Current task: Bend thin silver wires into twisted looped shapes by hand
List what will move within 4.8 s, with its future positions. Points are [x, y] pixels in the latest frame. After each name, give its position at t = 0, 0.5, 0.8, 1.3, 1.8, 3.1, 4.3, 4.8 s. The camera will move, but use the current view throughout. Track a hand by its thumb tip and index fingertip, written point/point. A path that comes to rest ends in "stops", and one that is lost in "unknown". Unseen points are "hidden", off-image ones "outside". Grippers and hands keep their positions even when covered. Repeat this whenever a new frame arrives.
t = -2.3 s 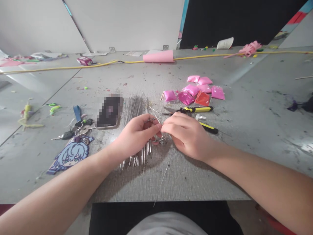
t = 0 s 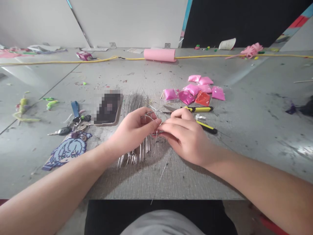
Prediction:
twisted silver wire loop: [154, 124] [152, 125] [152, 125] [151, 119] [154, 123] [157, 128] [154, 127] [149, 119]
left hand: [162, 120]/[158, 122] [162, 121]/[154, 124] [161, 121]/[154, 125] [159, 118]/[154, 121] [163, 125]/[159, 128] [167, 132]/[161, 135] [162, 122]/[156, 127] [157, 116]/[151, 123]
right hand: [162, 134]/[156, 133] [161, 133]/[160, 133] [162, 132]/[161, 136] [163, 130]/[170, 127] [164, 125]/[167, 144] [162, 144]/[176, 145] [161, 141]/[165, 144] [162, 128]/[164, 134]

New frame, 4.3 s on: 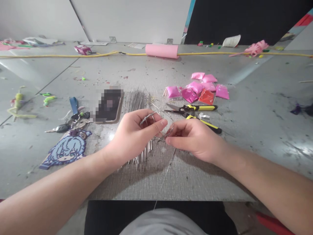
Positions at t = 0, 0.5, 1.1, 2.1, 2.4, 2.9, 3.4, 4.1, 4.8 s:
twisted silver wire loop: [157, 126] [153, 117] [154, 124] [155, 120] [155, 120] [160, 126] [159, 126] [157, 125] [160, 122]
left hand: [167, 120]/[160, 126] [162, 114]/[155, 122] [162, 118]/[156, 123] [163, 114]/[155, 122] [164, 114]/[157, 123] [168, 122]/[160, 126] [166, 118]/[163, 126] [162, 110]/[160, 125] [169, 123]/[166, 126]
right hand: [164, 140]/[168, 143] [166, 127]/[168, 133] [166, 129]/[170, 134] [166, 131]/[166, 133] [166, 132]/[167, 132] [167, 135]/[168, 137] [165, 135]/[168, 138] [165, 134]/[167, 139] [165, 129]/[169, 136]

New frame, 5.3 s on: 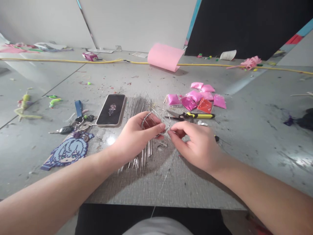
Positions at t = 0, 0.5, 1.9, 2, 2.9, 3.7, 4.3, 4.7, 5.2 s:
twisted silver wire loop: [156, 125] [157, 128] [156, 125] [154, 124] [159, 126] [159, 130] [159, 129] [160, 132] [160, 132]
left hand: [167, 124]/[162, 126] [168, 128]/[163, 131] [166, 128]/[161, 128] [166, 127]/[161, 126] [168, 127]/[163, 128] [167, 134]/[165, 135] [166, 134]/[166, 136] [166, 135]/[166, 139] [165, 136]/[167, 139]
right hand: [172, 134]/[172, 135] [174, 134]/[174, 142] [172, 137]/[169, 137] [175, 130]/[172, 136] [165, 132]/[169, 136] [167, 132]/[170, 140] [166, 136]/[172, 149] [172, 140]/[171, 151] [172, 138]/[175, 151]

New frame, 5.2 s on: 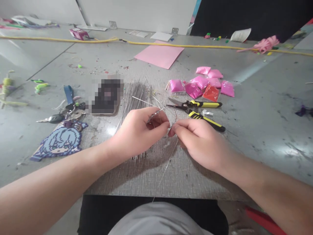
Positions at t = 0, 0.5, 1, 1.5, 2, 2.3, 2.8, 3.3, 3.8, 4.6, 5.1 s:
twisted silver wire loop: [161, 121] [158, 121] [159, 115] [157, 113] [158, 112] [158, 113] [158, 114] [161, 117] [159, 120] [161, 122] [162, 123]
left hand: [166, 126]/[169, 129] [167, 122]/[166, 125] [168, 112]/[163, 118] [169, 112]/[166, 118] [168, 112]/[163, 118] [168, 112]/[162, 117] [170, 114]/[165, 118] [168, 116]/[165, 120] [167, 117]/[164, 121] [169, 121]/[165, 125] [172, 123]/[166, 129]
right hand: [174, 129]/[177, 142] [173, 127]/[177, 141] [175, 129]/[183, 146] [175, 124]/[174, 130] [174, 126]/[174, 136] [173, 128]/[171, 138] [171, 128]/[169, 125] [173, 127]/[171, 128] [173, 128]/[170, 126] [176, 132]/[170, 132] [182, 108]/[176, 115]

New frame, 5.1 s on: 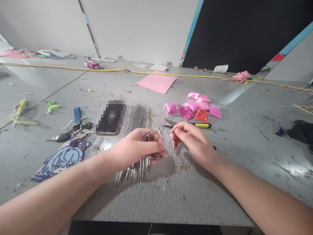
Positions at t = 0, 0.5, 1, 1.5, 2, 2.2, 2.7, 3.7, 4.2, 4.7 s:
left hand: [168, 145]/[163, 150] [168, 146]/[164, 151] [165, 143]/[163, 148] [163, 145]/[160, 149] [163, 146]/[159, 151] [163, 144]/[159, 148] [162, 142]/[163, 143] [164, 142]/[162, 147] [160, 138]/[159, 144] [161, 140]/[160, 146]
right hand: [176, 131]/[172, 136] [165, 151]/[166, 146] [164, 144]/[163, 140] [164, 147]/[163, 151] [164, 151]/[165, 148] [162, 148]/[163, 144] [167, 143]/[166, 142] [169, 145]/[165, 151] [167, 147]/[161, 145] [170, 145]/[163, 154]

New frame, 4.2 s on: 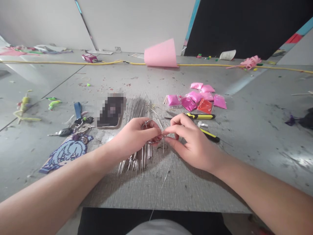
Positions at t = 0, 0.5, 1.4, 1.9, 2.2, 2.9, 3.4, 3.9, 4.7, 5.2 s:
twisted silver wire loop: [156, 133] [155, 135] [155, 132] [156, 134] [156, 134] [157, 137] [160, 138] stops
left hand: [161, 130]/[160, 136] [161, 132]/[160, 138] [163, 132]/[160, 136] [163, 130]/[161, 138] [165, 130]/[161, 137] [164, 138]/[163, 144] [165, 143]/[162, 146] [165, 142]/[160, 146] [163, 144]/[162, 147] [162, 141]/[161, 145]
right hand: [168, 139]/[162, 137] [171, 137]/[164, 145] [168, 144]/[164, 138] [169, 143]/[165, 141] [169, 142]/[166, 140] [171, 147]/[175, 152] [172, 130]/[169, 135] [168, 143]/[162, 134] [167, 144]/[167, 135] [166, 141]/[166, 133]

